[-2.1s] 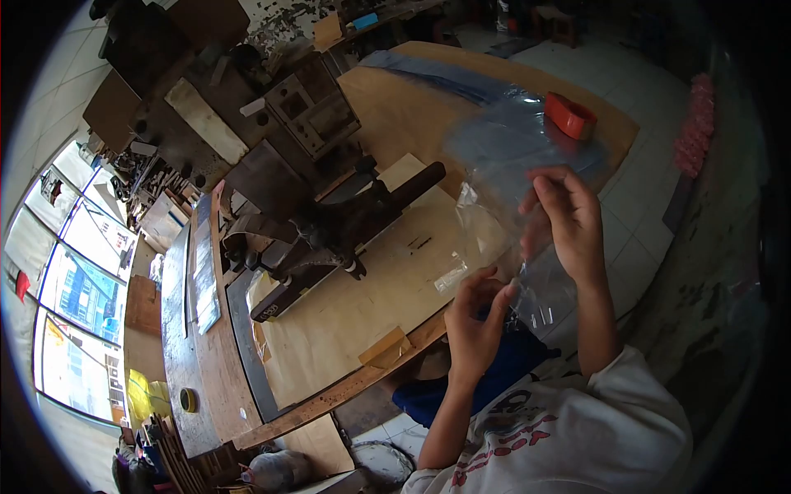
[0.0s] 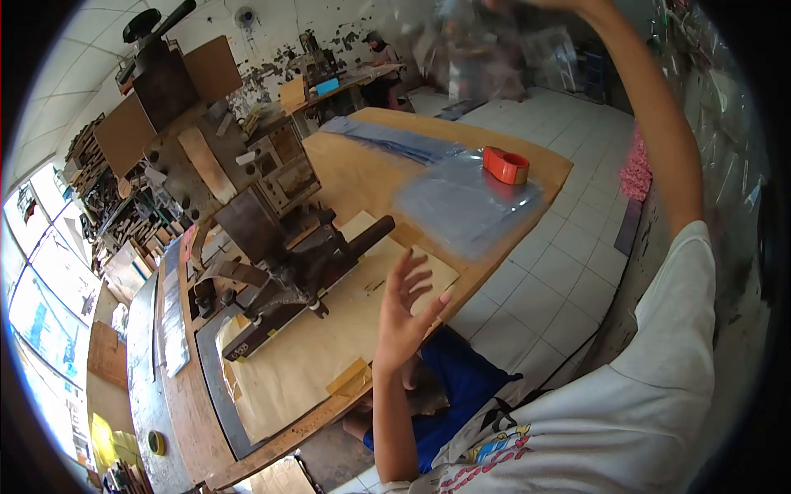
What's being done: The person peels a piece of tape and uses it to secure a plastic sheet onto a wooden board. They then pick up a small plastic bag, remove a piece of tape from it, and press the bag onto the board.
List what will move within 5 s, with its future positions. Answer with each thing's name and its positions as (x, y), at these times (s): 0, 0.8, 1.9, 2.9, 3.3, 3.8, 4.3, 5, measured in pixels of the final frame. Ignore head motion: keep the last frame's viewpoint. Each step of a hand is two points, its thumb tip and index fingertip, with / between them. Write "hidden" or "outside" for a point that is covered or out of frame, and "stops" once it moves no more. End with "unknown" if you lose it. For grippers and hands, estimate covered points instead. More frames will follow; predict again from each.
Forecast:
clear plastic bag: (476, 52) (418, 243) (402, 279) (424, 388) (410, 384) (396, 373) (366, 375) (349, 383)
left hand: (449, 293)/(411, 250) (376, 257)/(344, 230) (353, 267)/(356, 258) (443, 403)/(434, 388) (419, 389)/(414, 382) (394, 367)/(390, 370) (323, 374)/(328, 376) (278, 394)/(278, 389)
right hand: outside (389, 200)/(399, 213) (415, 242)/(415, 241) (448, 393)/(438, 389) (420, 381)/(416, 380) (392, 353)/(409, 357) (368, 339)/(378, 337) (368, 333)/(363, 335)

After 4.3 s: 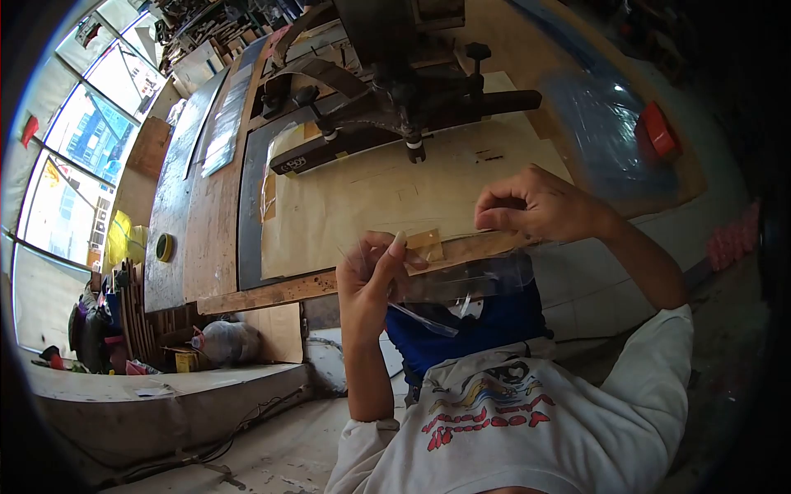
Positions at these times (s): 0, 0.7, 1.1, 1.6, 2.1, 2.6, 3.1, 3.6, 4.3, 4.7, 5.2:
clear plastic bag: (447, 269) (416, 262) (441, 227) (446, 219) (420, 228) (415, 230) (416, 225) (408, 209) (399, 205) stops
left hand: (393, 241)/(397, 245) (321, 240)/(322, 232) (358, 235)/(263, 181) (368, 166)/(351, 174) (339, 219)/(320, 195) (382, 238)/(363, 202) (390, 224)/(386, 189) (378, 207)/(358, 164) (361, 197)/(340, 169) (360, 199)/(345, 168) (351, 197)/(342, 171)
right hand: (480, 228)/(487, 228) (471, 214)/(460, 212) (466, 180)/(449, 180) (505, 240)/(494, 214) (492, 191)/(492, 159) (464, 215)/(453, 189) (447, 224)/(431, 195) (454, 194)/(443, 167) (460, 185)/(450, 151) (459, 186)/(453, 149) (464, 191)/(451, 148)

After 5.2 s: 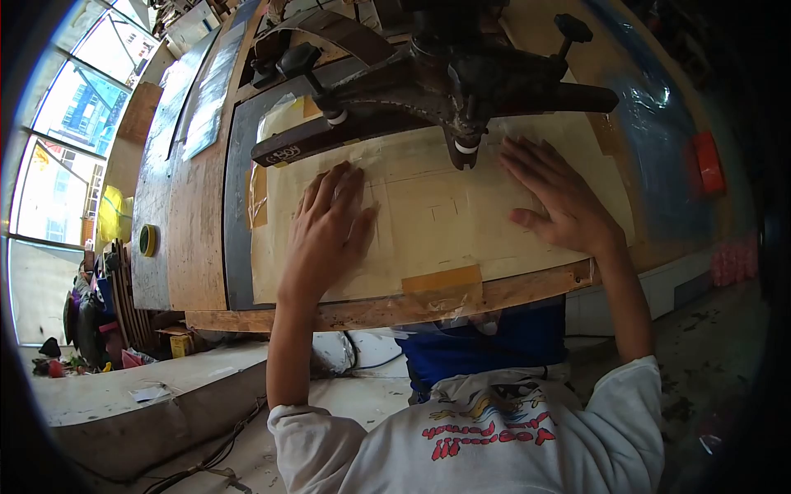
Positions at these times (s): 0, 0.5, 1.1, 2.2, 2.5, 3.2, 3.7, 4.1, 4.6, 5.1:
clear plastic bag: (439, 228) (439, 220) (446, 211) (444, 205) stops
left hand: (368, 211)/(356, 173) (370, 211)/(355, 174) (373, 211)/(359, 171) (377, 227)/(372, 197) (428, 299)/(411, 257) unknown
right hand: (514, 213)/(505, 154) (515, 203)/(509, 154) (515, 208)/(515, 149) (528, 210)/(521, 168) (549, 259)/(552, 222) (552, 248)/(550, 225) unknown

